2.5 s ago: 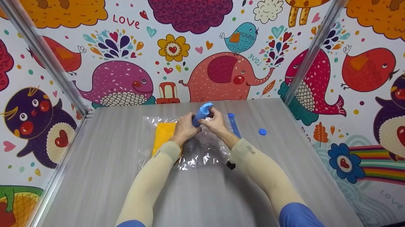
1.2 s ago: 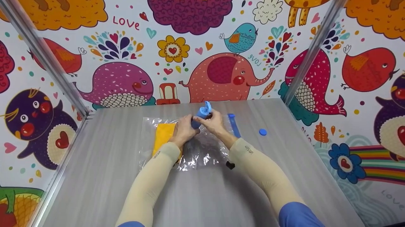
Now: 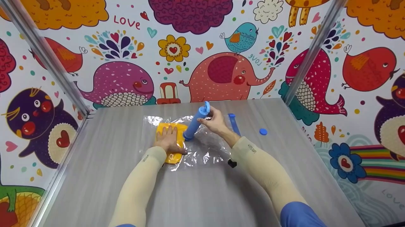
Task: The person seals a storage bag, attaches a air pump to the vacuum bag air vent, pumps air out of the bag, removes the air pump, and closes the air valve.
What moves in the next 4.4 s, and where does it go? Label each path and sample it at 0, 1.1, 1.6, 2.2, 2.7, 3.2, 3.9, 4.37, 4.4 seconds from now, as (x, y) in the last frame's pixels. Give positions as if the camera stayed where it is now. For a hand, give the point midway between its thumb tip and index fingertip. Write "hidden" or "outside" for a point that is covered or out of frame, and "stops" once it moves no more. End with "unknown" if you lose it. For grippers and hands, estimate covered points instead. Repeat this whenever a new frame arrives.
right hand: (199, 118) (197, 118) (197, 118) (197, 118) (197, 120) (197, 115) (199, 108) stops

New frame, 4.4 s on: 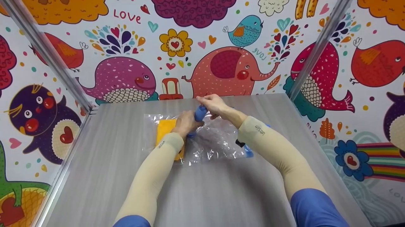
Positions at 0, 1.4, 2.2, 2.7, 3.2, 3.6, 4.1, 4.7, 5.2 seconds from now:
right hand: (199, 105) (215, 74) (218, 73) (212, 82) (206, 93) (203, 100) (201, 106) (201, 107) (203, 100)

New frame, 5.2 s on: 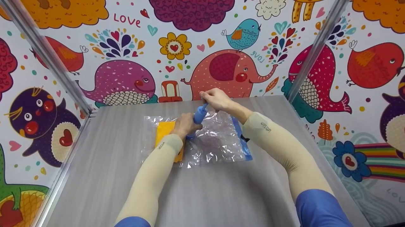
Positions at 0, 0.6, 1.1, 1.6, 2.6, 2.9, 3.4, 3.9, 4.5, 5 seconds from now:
right hand: (202, 102) (210, 86) (215, 75) (217, 76) (208, 89) (205, 97) (201, 107) (202, 109) (202, 106) (211, 88)

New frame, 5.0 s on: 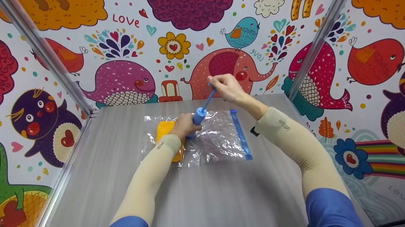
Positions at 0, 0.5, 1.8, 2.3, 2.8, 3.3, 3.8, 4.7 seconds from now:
right hand: (210, 87) (212, 80) (205, 86) (202, 85) (196, 94) (186, 107) (184, 108) (181, 73)

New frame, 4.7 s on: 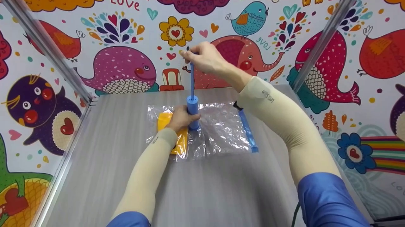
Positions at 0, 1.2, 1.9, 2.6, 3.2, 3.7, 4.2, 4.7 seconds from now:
right hand: (184, 62) (184, 72) (186, 97) (187, 100) (189, 91) (191, 63) (188, 60) (187, 63)

